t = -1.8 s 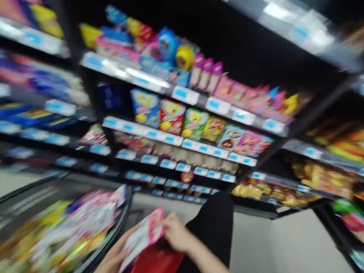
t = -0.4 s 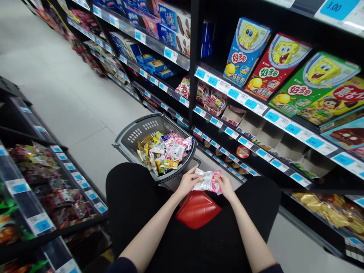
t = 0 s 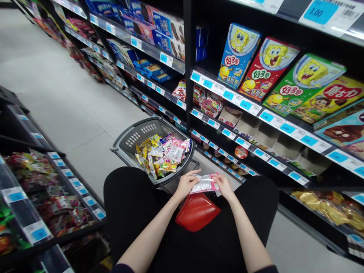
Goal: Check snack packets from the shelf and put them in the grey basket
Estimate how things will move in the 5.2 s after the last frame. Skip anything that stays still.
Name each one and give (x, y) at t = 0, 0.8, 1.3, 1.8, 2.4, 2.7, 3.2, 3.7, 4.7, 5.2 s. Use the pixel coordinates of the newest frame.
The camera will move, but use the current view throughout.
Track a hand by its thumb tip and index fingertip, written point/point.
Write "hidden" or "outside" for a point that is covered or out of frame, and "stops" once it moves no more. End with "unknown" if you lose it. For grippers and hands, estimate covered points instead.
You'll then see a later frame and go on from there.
left hand: (200, 179)/(200, 185) (198, 178)/(196, 177) (198, 177)/(196, 180) (200, 178)/(202, 178) (200, 180)/(202, 178) (198, 176)/(200, 176) (198, 175)/(201, 176) (197, 175)/(201, 174) (199, 173)/(202, 175) (193, 170)/(205, 174)
right hand: (213, 177)/(213, 181) (211, 181)/(213, 184) (214, 180)/(217, 183) (215, 181)/(219, 178) (214, 186)/(215, 177) (215, 191)/(213, 174) (215, 186)/(213, 176) (215, 185)/(214, 172) (218, 178)/(219, 175) (217, 177)/(215, 179)

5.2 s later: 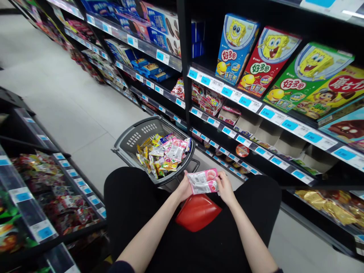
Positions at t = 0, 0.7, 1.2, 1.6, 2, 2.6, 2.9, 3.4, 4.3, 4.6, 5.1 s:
pink and white candy packet: (203, 182) (211, 193) (213, 185) (209, 180) (205, 176) (180, 163) (170, 157) stops
pink and white candy packet: hidden hidden hidden hidden hidden hidden hidden (226, 110) (206, 166) (209, 180) (212, 176)
left hand: (192, 170)/(204, 174) (201, 203)/(209, 186) (204, 195)/(205, 182) (200, 179)/(199, 177) (191, 174)/(190, 174) unknown
right hand: (216, 177)/(214, 178) (223, 176)/(220, 179) (222, 176)/(222, 172) (218, 177)/(219, 178) (226, 173)/(227, 176) (221, 177)/(222, 180) (222, 162)/(222, 164) (230, 112)/(230, 113) (213, 172)/(216, 164) (220, 175)/(219, 176) (219, 184)/(221, 177)

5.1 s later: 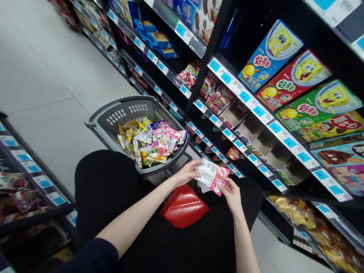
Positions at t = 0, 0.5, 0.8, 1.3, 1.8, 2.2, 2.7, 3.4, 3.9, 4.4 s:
pink and white candy packet: (212, 176) (208, 176) (208, 177) (206, 179) (211, 181) (212, 182) (212, 186) (207, 182) (207, 183) (211, 198)
left hand: (202, 176)/(203, 165) (201, 175)/(202, 169) (201, 172)/(201, 173) (200, 173)/(199, 176) (204, 174)/(203, 175) (204, 174)/(201, 167) (205, 182)/(206, 179) (198, 171)/(201, 174) (198, 170)/(202, 174) (198, 201)/(204, 199)
right hand: (219, 185)/(220, 177) (216, 183)/(216, 176) (217, 182)/(216, 178) (217, 179)/(216, 181) (226, 178)/(224, 182) (226, 178)/(223, 184) (224, 183)/(226, 178) (226, 182)/(223, 174) (223, 182)/(223, 173) (224, 186)/(222, 184)

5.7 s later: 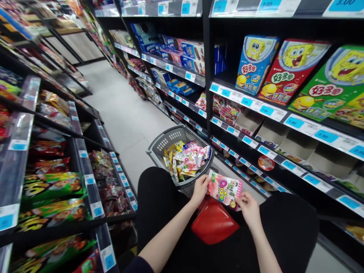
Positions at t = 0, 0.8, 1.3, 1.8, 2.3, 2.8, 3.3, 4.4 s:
pink and white candy packet: (224, 189) (226, 187) (227, 194) (220, 189) (193, 153) (193, 163) (189, 162) (193, 166)
left hand: (211, 177)/(212, 182) (209, 175)/(214, 177) (217, 185)/(217, 185) (211, 182)/(210, 185) (199, 160)/(200, 163) (190, 168)/(188, 170) (195, 168)/(195, 171) (194, 171)/(191, 173)
right hand: (234, 196)/(238, 200) (238, 198)/(236, 195) (242, 196)/(245, 194) (241, 194)/(245, 188) (232, 199)/(230, 199) stops

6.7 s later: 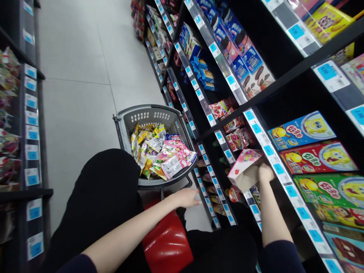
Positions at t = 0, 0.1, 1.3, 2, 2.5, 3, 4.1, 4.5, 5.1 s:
pink and white candy packet: hidden hidden (228, 230) (216, 233) (216, 233) (214, 233) (216, 237) (218, 239) (219, 255)
pink cardboard display box: hidden (247, 171) (256, 167) stops
left hand: (201, 202)/(200, 194) (214, 203)/(214, 195) (215, 235)/(212, 209) (209, 240)/(208, 224) (207, 227)/(205, 227) (205, 225)/(203, 224) (204, 231)/(200, 226) (208, 231)/(204, 229) (213, 252)/(210, 239)

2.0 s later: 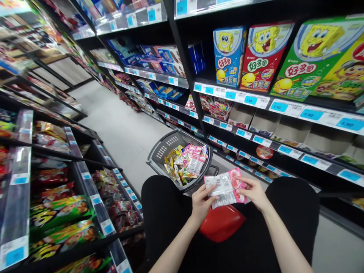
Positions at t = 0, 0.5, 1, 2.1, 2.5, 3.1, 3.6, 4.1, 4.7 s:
pink and white candy packet: (225, 189) (224, 188) (226, 190) (226, 191) (227, 192) (232, 202) (232, 195) (230, 191) (226, 181)
left hand: (218, 195)/(216, 186) (214, 188)/(215, 189) (214, 187)/(214, 188) (214, 192)/(211, 191) (211, 190)/(210, 191) (220, 201)/(225, 195) (222, 202)/(223, 198) (221, 199)/(219, 203) (210, 185)/(213, 182)
right hand: (236, 192)/(234, 178) (234, 193)/(232, 183) (235, 183)/(235, 187) (236, 183)/(240, 183) (239, 185)/(240, 185) (239, 188)/(238, 187) (244, 177)/(237, 175) (238, 178)/(245, 187) (241, 183)/(237, 176)

